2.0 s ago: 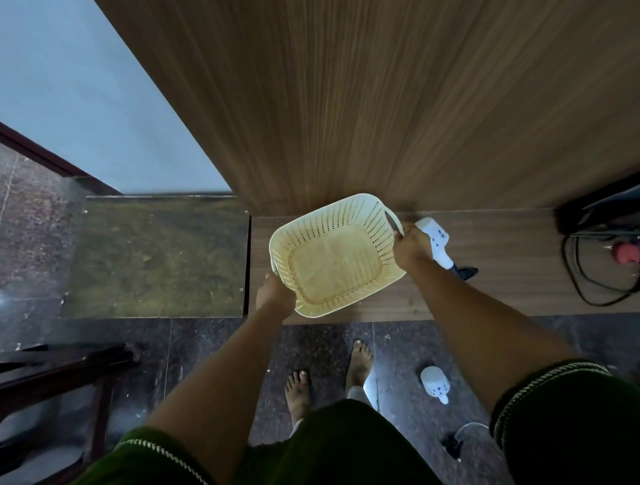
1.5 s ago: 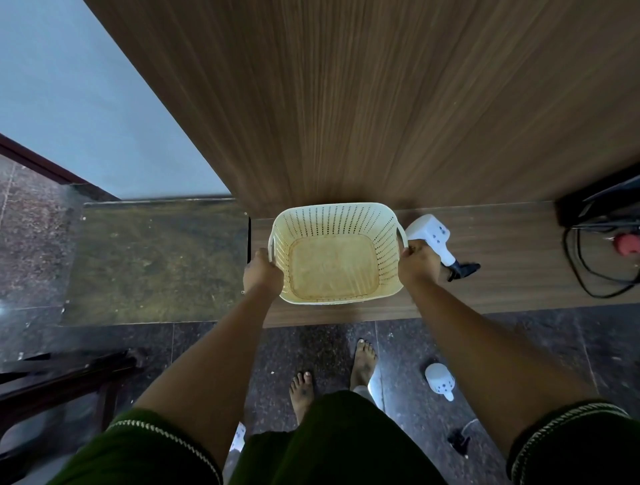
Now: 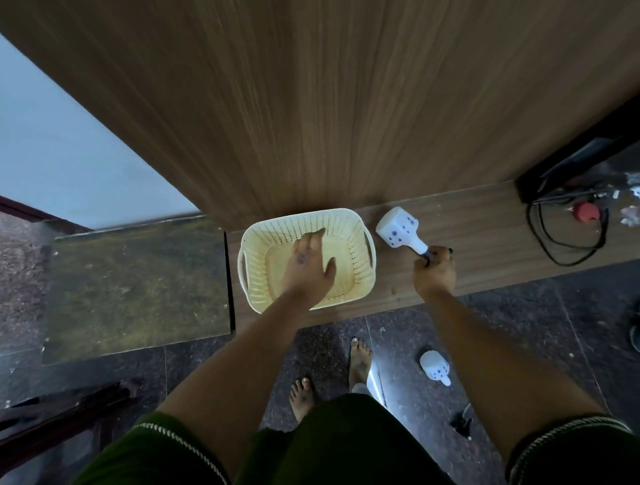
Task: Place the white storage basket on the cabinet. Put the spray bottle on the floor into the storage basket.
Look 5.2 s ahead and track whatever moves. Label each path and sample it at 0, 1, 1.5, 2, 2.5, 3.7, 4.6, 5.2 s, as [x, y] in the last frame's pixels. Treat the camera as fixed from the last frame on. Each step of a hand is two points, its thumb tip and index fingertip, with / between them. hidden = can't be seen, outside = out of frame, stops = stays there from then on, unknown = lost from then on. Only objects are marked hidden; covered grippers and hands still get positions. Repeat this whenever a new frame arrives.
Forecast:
white spray bottle with black trigger: [406, 234] [408, 241] [414, 218] [334, 235] [286, 252] [280, 255] [286, 252] [288, 251]
left hand: [332, 257]/[320, 228] [405, 222]/[389, 211] [419, 212]/[390, 192] [324, 230]/[299, 230] [273, 267]/[261, 248] [257, 245]/[267, 236] [269, 243]/[274, 230] [261, 253]/[260, 234]
right hand: [422, 262]/[431, 251] [442, 260]/[449, 254] [469, 239]/[473, 235] [395, 223]/[401, 220] [297, 235]/[300, 242] [284, 238]/[281, 243] [289, 237]/[293, 238] [302, 249]/[313, 248]

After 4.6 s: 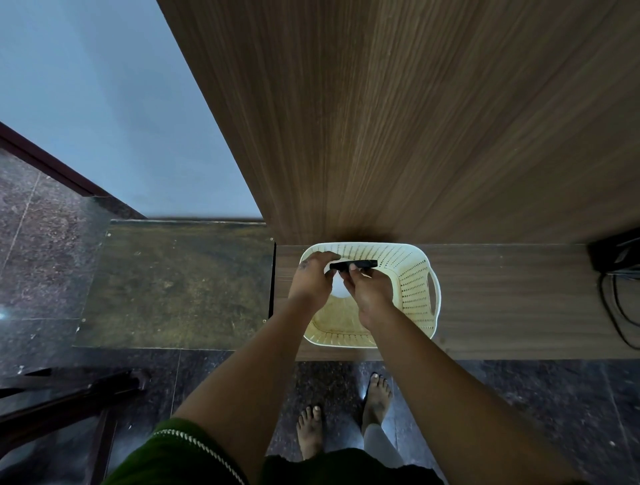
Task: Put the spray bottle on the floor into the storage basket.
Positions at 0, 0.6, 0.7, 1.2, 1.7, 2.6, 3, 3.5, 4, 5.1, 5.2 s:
white spray bottle with black trigger: hidden hidden hidden hidden [235, 469] [235, 469] [242, 483] [243, 481] outside [302, 429] [343, 390]
left hand: [331, 269]/[338, 256] [324, 279]/[325, 258] [318, 282]/[317, 262] [259, 371]/[251, 365] outside outside outside outside outside [284, 452]/[268, 442] [339, 404]/[326, 401]
right hand: [352, 266]/[353, 267] [364, 281]/[373, 281] [370, 285]/[372, 286] [333, 334]/[330, 332] outside outside outside [236, 480]/outside outside [290, 454]/[295, 408] [334, 406]/[336, 370]

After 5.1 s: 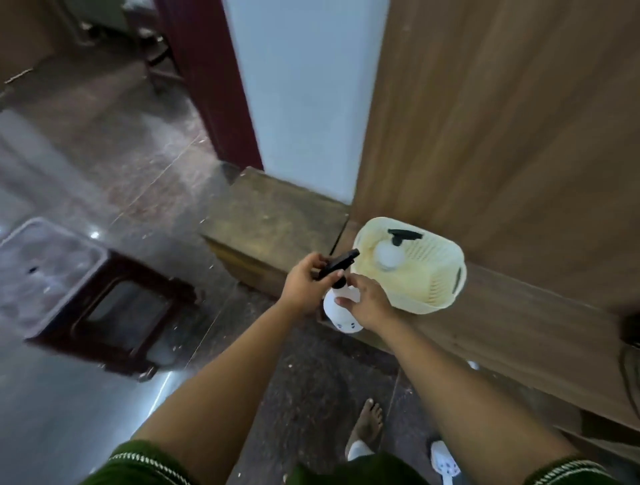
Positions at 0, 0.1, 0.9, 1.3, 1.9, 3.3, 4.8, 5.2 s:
white spray bottle with black trigger: [342, 300] [377, 288] [435, 273] [427, 273] [424, 265] stops
left hand: [342, 273]/[333, 269] [382, 263]/[376, 258] [451, 251]/[454, 249] [445, 249]/[447, 248] [434, 244]/[440, 243] [413, 241]/[407, 218] outside outside
right hand: [336, 295]/[345, 281] [372, 283]/[380, 269] [449, 267]/[452, 258] [440, 271]/[442, 266] [432, 265]/[440, 256] [433, 265]/[435, 271] outside outside

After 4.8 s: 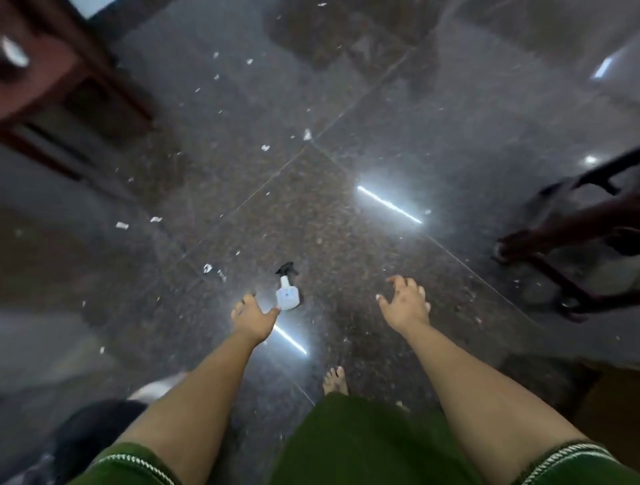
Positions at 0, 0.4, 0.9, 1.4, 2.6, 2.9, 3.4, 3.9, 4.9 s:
white spray bottle with black trigger: [287, 292] [287, 292] [287, 292] [282, 295] [335, 217] [398, 224] [600, 404] outside outside
left hand: [278, 306]/[250, 298] [250, 295]/[229, 299] [268, 300]/[254, 305] [283, 298]/[275, 296] [345, 248]/[321, 216] [392, 256]/[383, 210] [588, 440]/[599, 373] outside outside
right hand: [377, 295]/[388, 283] [313, 273]/[319, 262] [287, 285]/[296, 272] [277, 289]/[289, 295] [354, 183]/[350, 187] [447, 197]/[436, 199] outside outside outside

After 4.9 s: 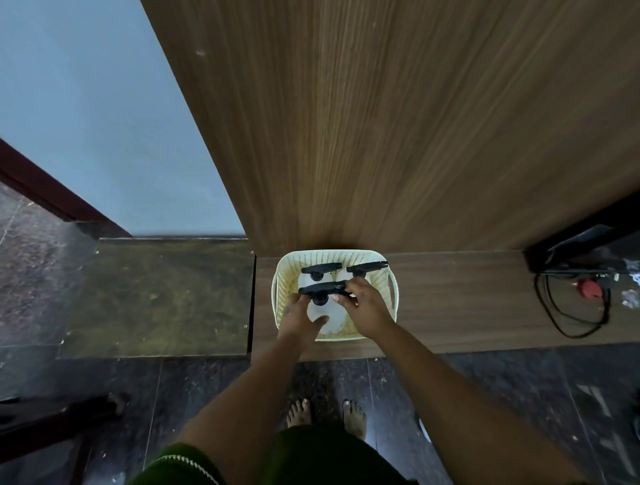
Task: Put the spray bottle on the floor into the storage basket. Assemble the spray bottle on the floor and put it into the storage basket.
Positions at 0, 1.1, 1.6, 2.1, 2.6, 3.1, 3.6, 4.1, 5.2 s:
left hand: [327, 315]/[313, 292] [305, 316]/[305, 308] [317, 258]/[323, 239] [308, 261]/[310, 263] [313, 262]/[316, 250] [313, 271]/[310, 242] [329, 294]/[318, 267] [366, 365]/[359, 341] [428, 467]/[428, 435]
right hand: [335, 295]/[338, 292] [332, 313]/[329, 304] [336, 311]/[333, 301] [339, 315]/[336, 307] [334, 311]/[333, 302] [341, 317]/[344, 294] [370, 309]/[377, 294] [430, 390]/[433, 373] outside

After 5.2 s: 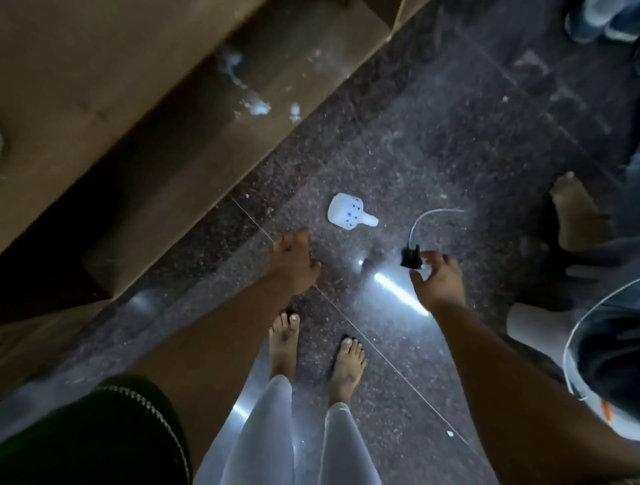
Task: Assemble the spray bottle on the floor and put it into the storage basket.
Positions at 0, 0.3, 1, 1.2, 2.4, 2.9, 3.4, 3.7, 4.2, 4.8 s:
white dotted spray bottle body: [349, 212] [349, 212] [356, 215] [344, 217] [298, 210] [274, 209] [260, 207] [268, 214] [277, 215] [274, 225]
black spray head with tube: [411, 257] [411, 257] [402, 253] [395, 252] [379, 229] [365, 231] [353, 233] [356, 212] [374, 181] [385, 199]
left hand: [317, 261]/[302, 225] [332, 243]/[316, 212] [354, 232]/[347, 200] [349, 230]/[331, 205] [305, 236]/[283, 207] [288, 234]/[259, 205] [270, 235]/[244, 203] [274, 247]/[254, 204] [285, 246]/[264, 205] [277, 253]/[264, 213]
right hand: [413, 272]/[421, 257] [392, 266]/[411, 249] [392, 266]/[405, 251] [391, 258]/[401, 250] [385, 227]/[374, 226] [374, 231]/[359, 224] [362, 228]/[343, 225] [362, 200]/[360, 205] [384, 153]/[383, 188] [384, 184]/[385, 192]

